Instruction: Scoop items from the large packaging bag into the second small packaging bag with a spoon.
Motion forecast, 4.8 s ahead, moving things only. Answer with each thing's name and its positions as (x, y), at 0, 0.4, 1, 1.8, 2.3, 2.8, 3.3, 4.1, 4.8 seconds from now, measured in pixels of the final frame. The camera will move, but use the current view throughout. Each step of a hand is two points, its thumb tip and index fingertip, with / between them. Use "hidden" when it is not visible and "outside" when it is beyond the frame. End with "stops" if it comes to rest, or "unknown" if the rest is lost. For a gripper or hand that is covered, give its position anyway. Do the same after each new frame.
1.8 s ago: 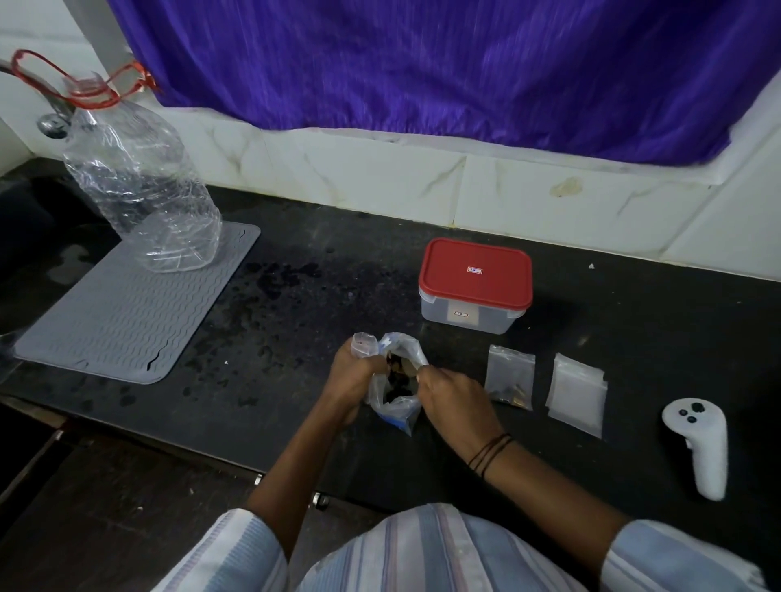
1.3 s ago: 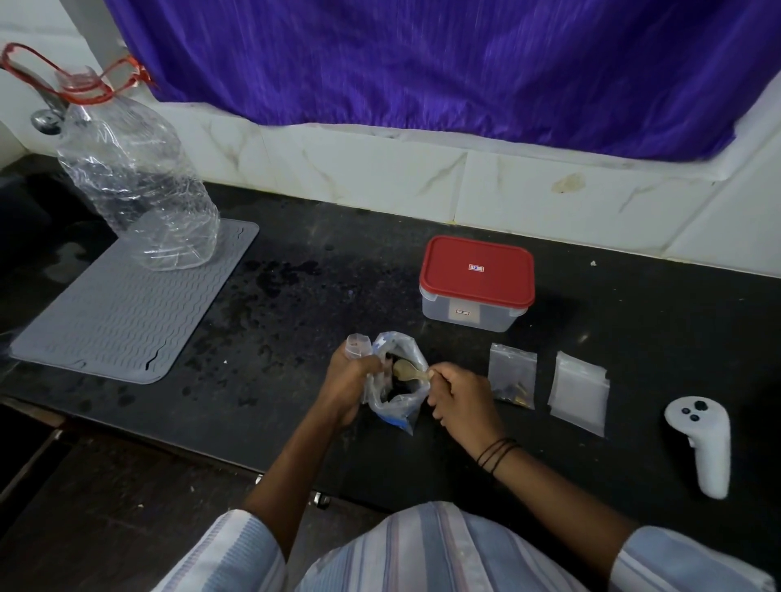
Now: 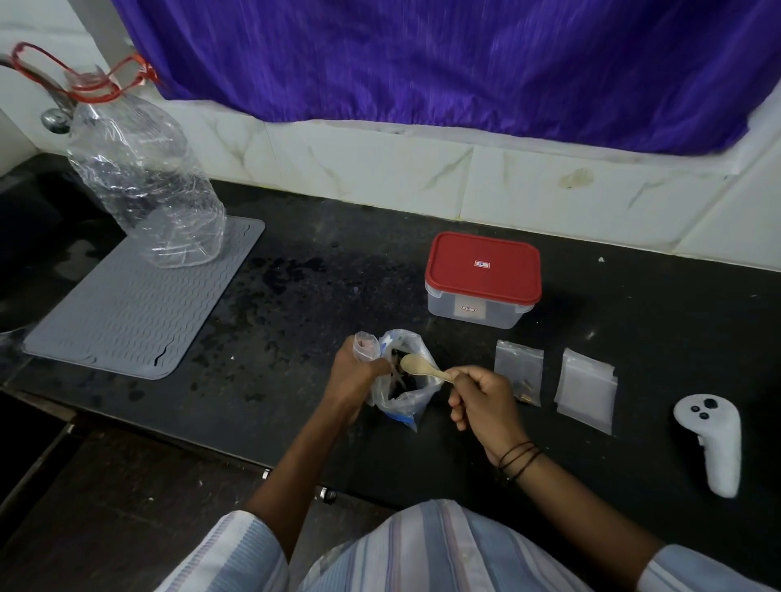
small wooden spoon: (433, 371) (419, 373) (432, 380) (425, 354) (400, 355) (423, 366) (423, 378) (429, 389) (439, 362)
small clear zip bag: (366, 348) (366, 349) (371, 348) (383, 357) (383, 356) (321, 358) (332, 358) (358, 357) (360, 350)
left hand: (388, 369)/(379, 349) (391, 373)/(383, 354) (391, 372)/(385, 352) (394, 361)/(391, 349) (400, 365)/(384, 351) (322, 344)/(348, 322) (352, 342)/(353, 336) (384, 383)/(381, 360) (383, 357)/(362, 342)
right hand: (457, 375)/(443, 374) (424, 384)/(425, 384) (452, 380)/(438, 382) (453, 351)/(436, 354) (424, 378)/(408, 370) (433, 359)/(429, 366) (426, 367)/(430, 377) (446, 376)/(437, 385) (470, 357)/(456, 360)

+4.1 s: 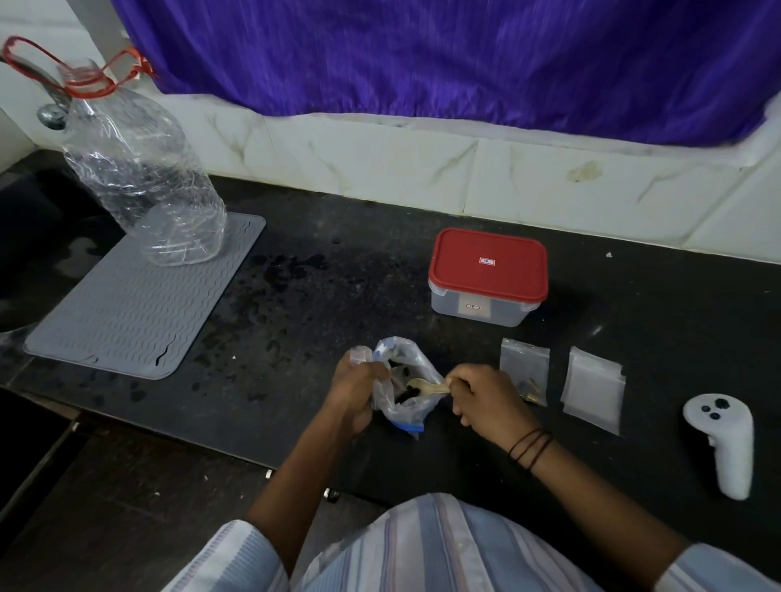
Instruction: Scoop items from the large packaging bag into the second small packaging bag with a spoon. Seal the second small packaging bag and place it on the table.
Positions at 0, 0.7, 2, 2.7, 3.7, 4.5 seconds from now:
small wooden spoon: (433, 387) (444, 359) (419, 373) hidden (458, 382) (458, 382)
small clear zip bag: (361, 356) (363, 350) (362, 342) (478, 346) (531, 373) (525, 378)
left hand: (388, 383)/(385, 360) (386, 357)/(365, 342) (399, 343)/(361, 324) (501, 363)/(465, 317) (518, 341)/(508, 353) (587, 376)/(578, 364)
right hand: (451, 377)/(442, 386) (476, 358)/(461, 362) (430, 382)/(421, 376) (499, 343)/(490, 344) (559, 353)/(550, 360) (619, 393)/(634, 400)

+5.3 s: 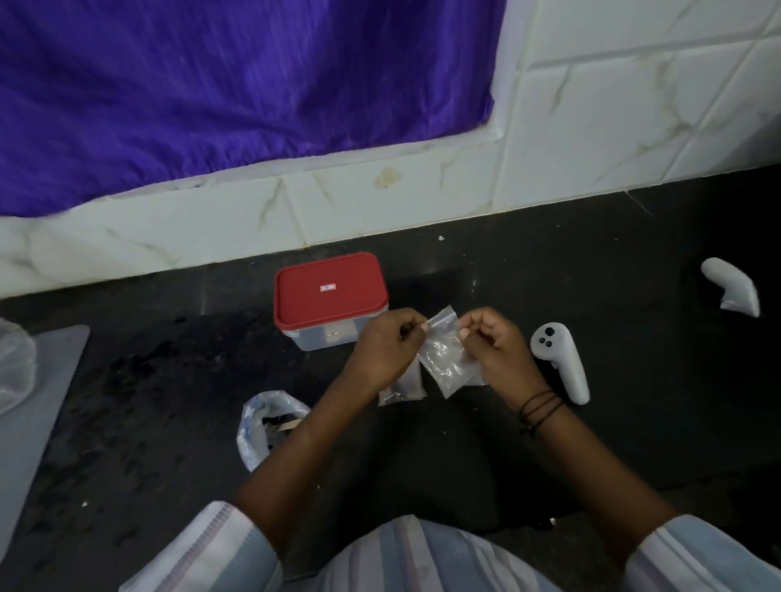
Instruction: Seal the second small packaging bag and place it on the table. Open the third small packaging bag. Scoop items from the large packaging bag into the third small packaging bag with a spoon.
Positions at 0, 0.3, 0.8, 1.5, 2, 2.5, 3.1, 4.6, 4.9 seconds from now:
small wooden spoon: (292, 425) (292, 425) (292, 425) (292, 425) (292, 425) (300, 430) (285, 436) (313, 411) (273, 399)
large clear and blue plastic bag: (269, 427) (269, 427) (269, 427) (269, 427) (269, 427) (281, 444) (275, 445) (267, 448) (251, 455)
small clear zip bag: (447, 355) (393, 344) (346, 366) (294, 368) (258, 401) (245, 423) (247, 418) (255, 413) (260, 416)
left hand: (423, 326)/(431, 332) (384, 345)/(388, 348) (325, 369)/(336, 376) (302, 397)/(280, 348) (278, 413)/(250, 383) (260, 425)/(233, 424) (264, 428)/(229, 422) (271, 429)/(237, 416) (263, 426)/(240, 415)
right hand: (463, 335)/(457, 331) (385, 339)/(392, 344) (347, 355)/(344, 363) (299, 382)/(284, 388) (255, 413)/(217, 414) (311, 444)/(316, 424) (297, 431)/(298, 437) (347, 399)/(328, 405) (315, 384)/(295, 387)

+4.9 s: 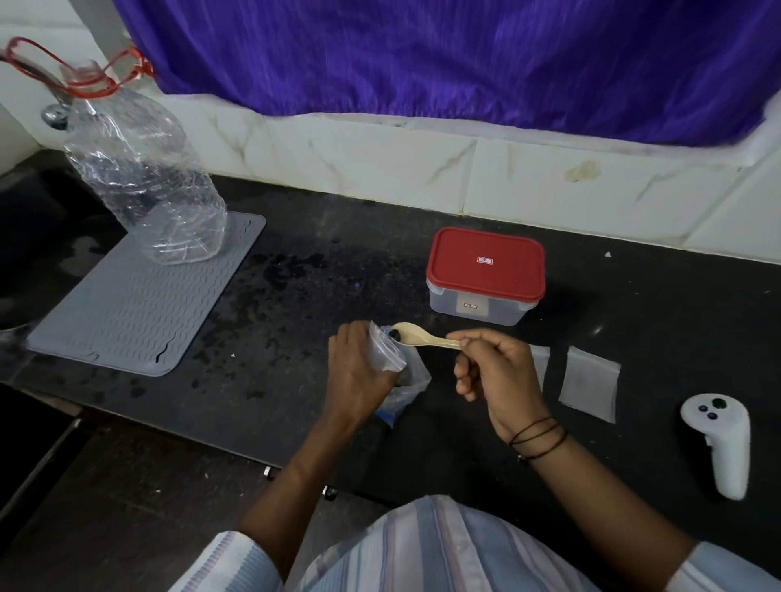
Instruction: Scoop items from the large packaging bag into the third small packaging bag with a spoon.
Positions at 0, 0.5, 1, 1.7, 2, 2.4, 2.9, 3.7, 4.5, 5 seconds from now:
small wooden spoon: (431, 341) (425, 350) (420, 338) (397, 388) (409, 377) (418, 364) (421, 367) (424, 371) (457, 351) (446, 325)
large clear and blue plastic bag: (403, 378) (403, 378) (403, 378) (391, 382) (404, 363) (403, 371) (407, 365) (409, 358) (420, 356) (420, 356)
small clear zip bag: (386, 350) (393, 351) (351, 330) (377, 322) (371, 305) (363, 309) (373, 307) (370, 357) (383, 350) (391, 342)
left hand: (394, 360)/(381, 341) (404, 360)/(392, 338) (370, 336)/(354, 330) (392, 339)/(385, 336) (387, 320)/(385, 318) (379, 326)/(382, 323) (390, 322)/(391, 313) (388, 372)/(371, 353) (408, 359)/(388, 341) (414, 364)/(402, 331)
right hand: (466, 344)/(447, 339) (456, 348)/(436, 341) (447, 339)/(432, 332) (425, 416)/(402, 393) (432, 403)/(416, 389) (435, 388)/(427, 371) (432, 394)/(421, 375) (437, 368)/(423, 367) (489, 353)/(470, 351) (483, 324)/(464, 321)

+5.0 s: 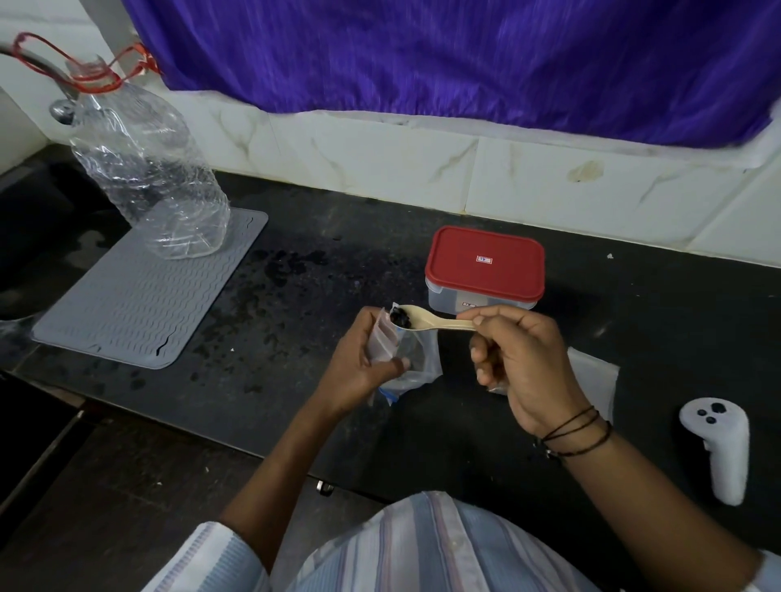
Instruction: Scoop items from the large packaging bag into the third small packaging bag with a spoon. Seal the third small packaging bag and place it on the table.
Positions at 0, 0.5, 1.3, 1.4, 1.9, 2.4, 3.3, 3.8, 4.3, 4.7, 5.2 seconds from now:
small wooden spoon: (439, 322) (407, 347) (426, 357) (429, 359) (428, 367) (439, 359) (398, 340) (400, 351) (414, 355) (425, 357) (425, 357)
small clear zip bag: (387, 339) (395, 342) (362, 337) (359, 336) (365, 344) (363, 343) (390, 336) (342, 332) (446, 332) (538, 362) (543, 369)
left hand: (409, 361)/(398, 328) (414, 360)/(408, 334) (392, 352)/(378, 339) (387, 351)/(376, 339) (392, 363)/(384, 340) (386, 358)/(369, 340) (414, 347)/(400, 331) (386, 340)/(342, 322) (471, 351)/(430, 312) (499, 322)/(492, 346) (506, 336)/(492, 339)
right hand: (478, 323)/(458, 319) (440, 369)/(416, 354) (434, 355)/(432, 360) (442, 355)/(434, 363) (445, 362)/(432, 365) (466, 361)/(452, 360) (432, 355)/(413, 343) (414, 367)/(400, 347) (452, 326)/(449, 325) (528, 331)/(528, 331) (535, 345)/(539, 349)

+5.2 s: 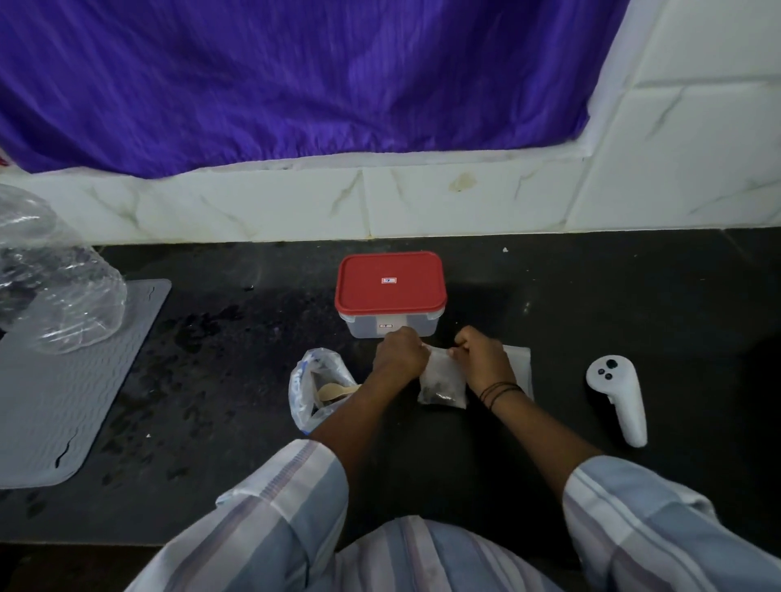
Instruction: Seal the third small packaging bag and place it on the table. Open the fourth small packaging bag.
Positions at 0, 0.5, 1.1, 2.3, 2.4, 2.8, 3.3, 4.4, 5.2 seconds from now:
small clear zip bag: (519, 371) (519, 371) (513, 373) (496, 369) (477, 371) (397, 366) (352, 349) (319, 370) (291, 386)
left hand: (425, 347)/(415, 352) (459, 340)/(453, 343) (495, 371)/(495, 368) (480, 338)/(487, 345) (462, 342)/(470, 347) (388, 348)/(395, 346) (344, 339)/(352, 337) (359, 377)/(337, 336) (321, 397)/(281, 388)
right hand: (454, 348)/(458, 351) (511, 347)/(516, 345) (528, 374)/(533, 378) (505, 334)/(501, 327) (484, 333)/(479, 328) (401, 356)/(399, 348) (354, 349)/(365, 352) (342, 365)/(329, 384) (357, 383)/(354, 385)

